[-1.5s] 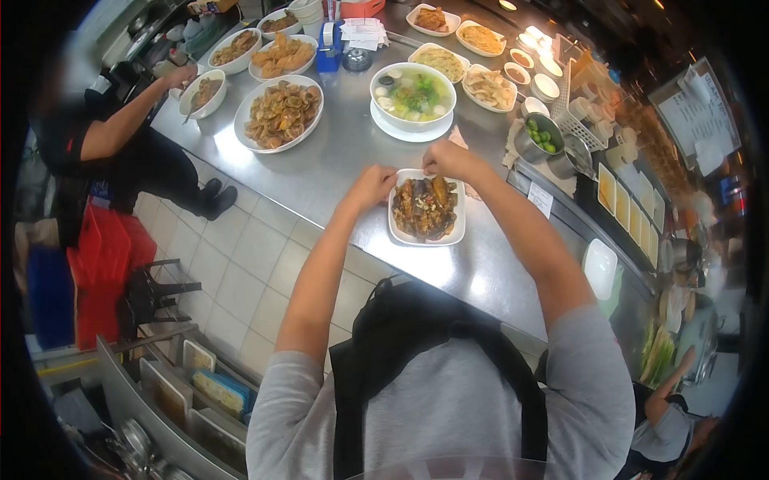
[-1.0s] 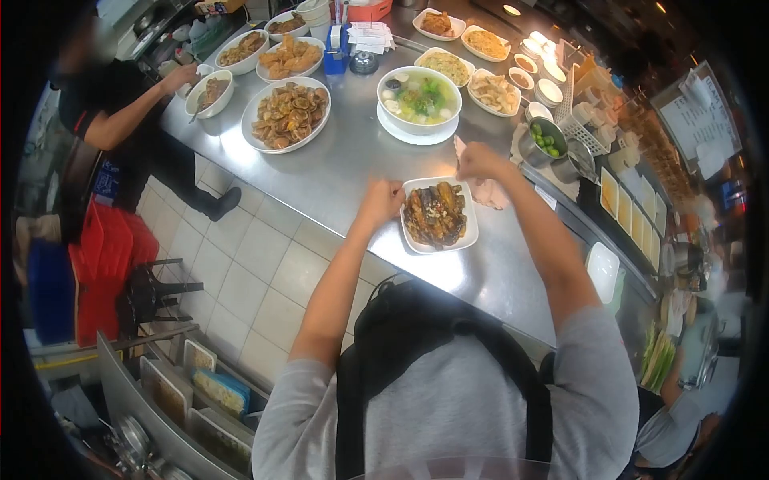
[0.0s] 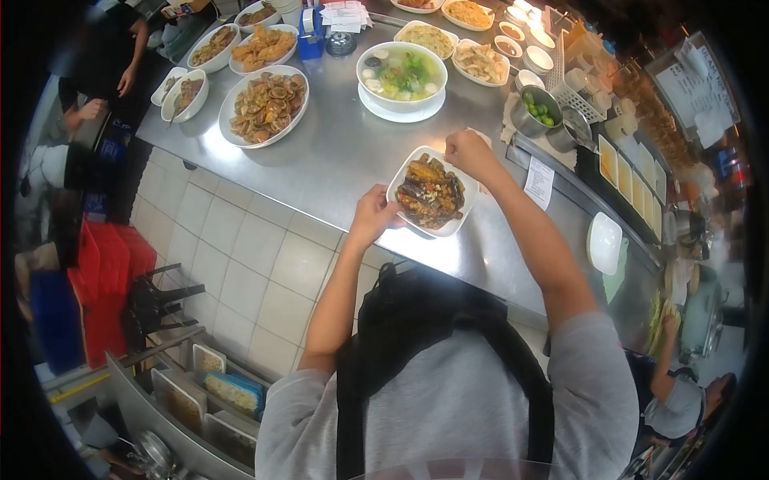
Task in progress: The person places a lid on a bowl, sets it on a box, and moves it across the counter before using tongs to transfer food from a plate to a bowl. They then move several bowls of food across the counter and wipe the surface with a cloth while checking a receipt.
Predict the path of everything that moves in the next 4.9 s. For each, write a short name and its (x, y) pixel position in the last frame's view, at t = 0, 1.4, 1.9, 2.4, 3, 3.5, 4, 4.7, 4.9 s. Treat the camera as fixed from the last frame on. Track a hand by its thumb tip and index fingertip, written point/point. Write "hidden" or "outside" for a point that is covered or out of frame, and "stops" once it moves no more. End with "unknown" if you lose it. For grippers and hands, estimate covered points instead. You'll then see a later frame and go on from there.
square white dish of eggplant: (430, 192) (474, 105) stops
pink cloth: (483, 146) (498, 261) stops
round white plate of clams: (264, 107) (264, 107) (264, 107) (264, 107) (265, 107) (323, 164) (433, 192) (439, 171) (439, 171)
left hand: (398, 203)/(398, 195) (530, 204)/(535, 177) (529, 210)/(534, 178) (512, 181)/(512, 158) (231, 133)/(234, 124) (274, 191)/(279, 167) (371, 198)/(388, 171) (365, 178)/(357, 156) (340, 202)/(339, 191)
right hand: (449, 158)/(449, 154) (546, 225)/(545, 214) (558, 206)/(558, 202) (546, 185)/(549, 171) (397, 168)/(386, 172) (382, 149)/(370, 139) (511, 225)/(494, 203) (586, 133)/(586, 130) (602, 137)/(603, 137)

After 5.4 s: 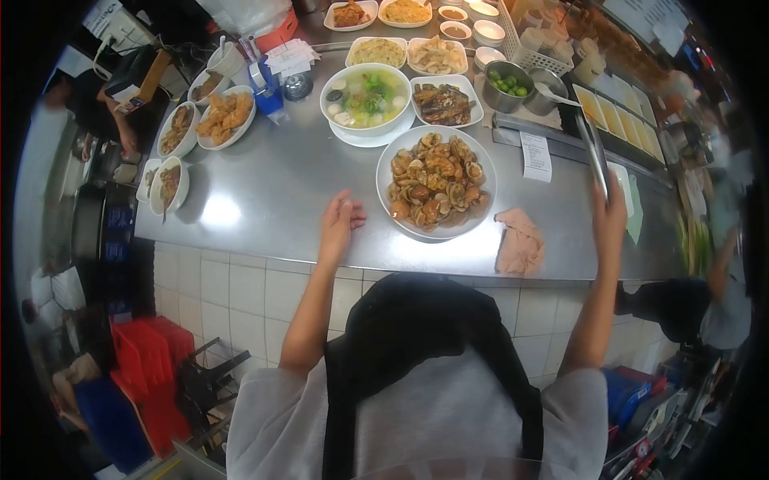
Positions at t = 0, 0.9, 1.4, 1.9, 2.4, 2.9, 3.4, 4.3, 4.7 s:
metal tongs: (594, 150) (442, 160) (416, 169) (457, 143) (442, 137) (195, 103) (138, 163) (480, 184) (466, 170)
left hand: (350, 202)/(352, 193) (346, 209)/(342, 192) (346, 209)/(343, 193) (351, 210)/(348, 195) (342, 211)/(339, 197) (230, 227)/(222, 222) (229, 225)/(228, 224) (380, 188)/(389, 183) (380, 192)/(389, 186)
right hand: (592, 185)/(603, 168) (474, 177)/(464, 157) (446, 169)/(437, 160) (476, 148)/(469, 137) (472, 146)/(463, 130) (213, 86)/(205, 86) (146, 155)/(149, 146) (496, 204)/(497, 183) (493, 187)/(490, 169)

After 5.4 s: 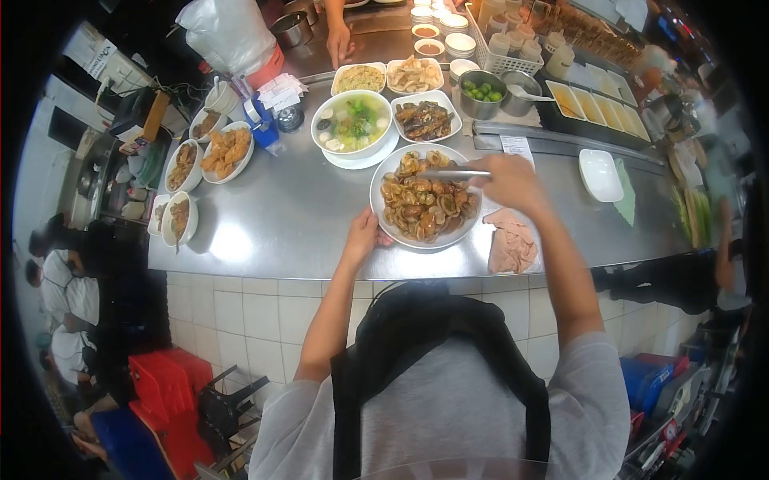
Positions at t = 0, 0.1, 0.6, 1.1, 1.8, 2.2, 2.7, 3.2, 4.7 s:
metal tongs: (454, 173) (470, 159) (475, 179) (493, 200) (489, 177) (471, 215) (521, 88) stops
left hand: (375, 213)/(386, 209) (375, 213)/(386, 209) (375, 213)/(386, 208) (382, 218)/(386, 208) (385, 218)/(388, 208) (383, 217)/(388, 208) (366, 223)/(365, 213) (374, 227)/(368, 216) (489, 227)/(495, 213)
right hand: (476, 178)/(472, 169) (488, 170)/(483, 158) (491, 192)/(494, 187) (512, 211)/(511, 196) (509, 193)/(506, 178) (503, 219)/(495, 199) (520, 86)/(535, 84) (514, 240)/(518, 236) (543, 246)/(551, 254)

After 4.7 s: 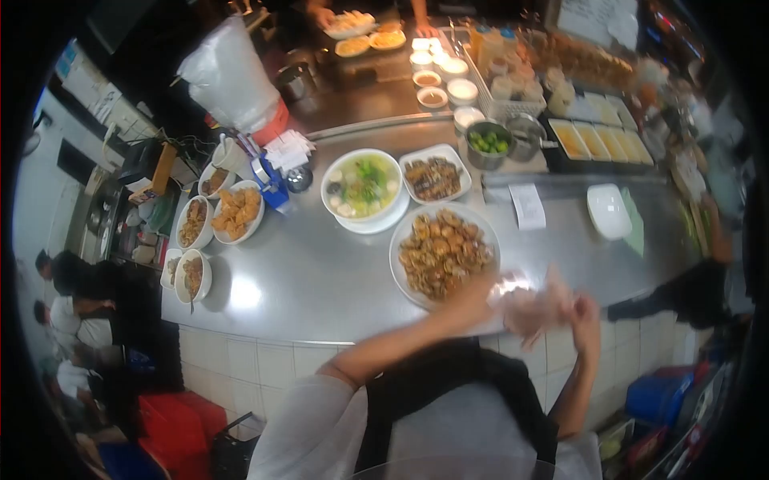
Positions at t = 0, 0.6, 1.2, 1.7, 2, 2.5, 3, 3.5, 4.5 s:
pink cloth: (538, 307) (510, 259) (510, 264) (510, 276) (508, 272) (508, 276) (512, 268) (507, 259) (541, 252)
round white plate of clams: (445, 254) (446, 257) (445, 279) (440, 278) (441, 279) (439, 281) (434, 271) (433, 269) (443, 262)
left hand: (505, 294)/(510, 278) (401, 231)/(395, 238) (403, 243)/(402, 252) (402, 243)/(400, 250) (402, 237)/(404, 248) (392, 258)/(396, 269) (387, 278)/(391, 274) (382, 273)/(392, 273) (394, 283)/(404, 287)
right hand: (557, 303)/(564, 309) (487, 217)/(489, 220) (483, 228)/(488, 224) (487, 252)/(495, 249) (474, 236)/(480, 231) (482, 248)/(490, 240) (480, 230)/(490, 231) (486, 229)/(496, 230) (550, 257)/(546, 247)

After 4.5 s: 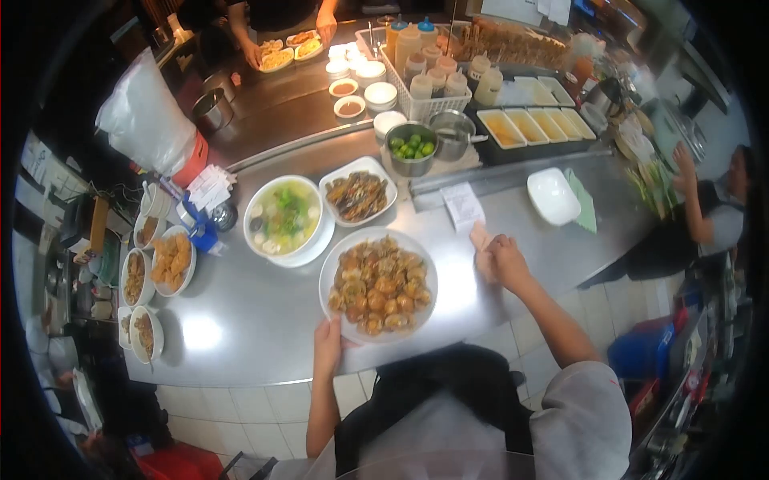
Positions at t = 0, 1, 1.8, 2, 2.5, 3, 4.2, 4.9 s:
white bowl of soup: (284, 216) (284, 216) (284, 216) (284, 216) (284, 216) (284, 216) (290, 218) (264, 193)
white underplate: (303, 256) (303, 256) (303, 256) (303, 256) (303, 256) (303, 256) (306, 262) (281, 241)
left hand: (331, 316)/(344, 317) (325, 322)/(332, 327) (320, 331)/(329, 330) (322, 332)/(333, 329) (327, 337)/(332, 328) (328, 335)/(335, 327) (242, 187)/(266, 192) (224, 164)/(245, 173)
right hand: (494, 258)/(489, 249) (547, 133)/(544, 131) (531, 114)/(530, 117) (463, 175)/(456, 176) (389, 258)/(384, 253) (393, 275)/(388, 271) (324, 219)/(328, 218) (291, 179)/(305, 175)

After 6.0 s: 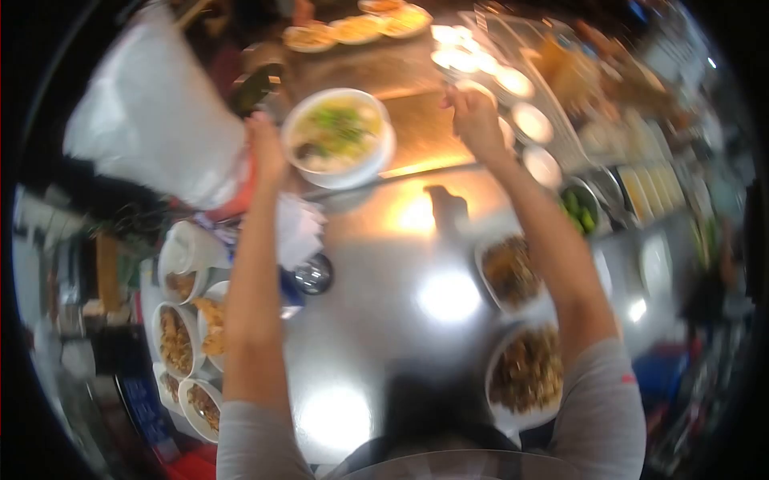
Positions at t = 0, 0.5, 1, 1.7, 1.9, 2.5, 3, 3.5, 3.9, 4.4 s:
square white dish of eggplant: (509, 270) (515, 268) (425, 86) (366, 76) (366, 76) (366, 76) hidden hidden hidden hidden
pink cloth: (605, 327) (605, 327) (605, 327) (605, 327) (605, 327) (605, 327) (605, 327) (603, 347) (614, 357) (614, 357)
round white plate of clams: (529, 370) (529, 370) (529, 370) (529, 370) (529, 370) (535, 369) (514, 338) (482, 289) stops
left hand: (256, 124)/(271, 124) (331, 352)/(361, 341) (348, 368)/(351, 350) (351, 359)/(353, 351) (353, 355)/(357, 344) (517, 418)/(507, 395) (492, 395)/(485, 376) (563, 349)/(560, 331) (593, 304)/(592, 274) (593, 321)/(595, 298)
right hand: (450, 87)/(450, 117) (550, 273)/(547, 284) (461, 113)/(463, 122) (609, 97)/(600, 109) (687, 297)/(673, 305) (655, 309)/(646, 309) (659, 300)/(660, 297) (607, 365)/(607, 358) (602, 306)/(600, 293) (629, 310)/(625, 306)

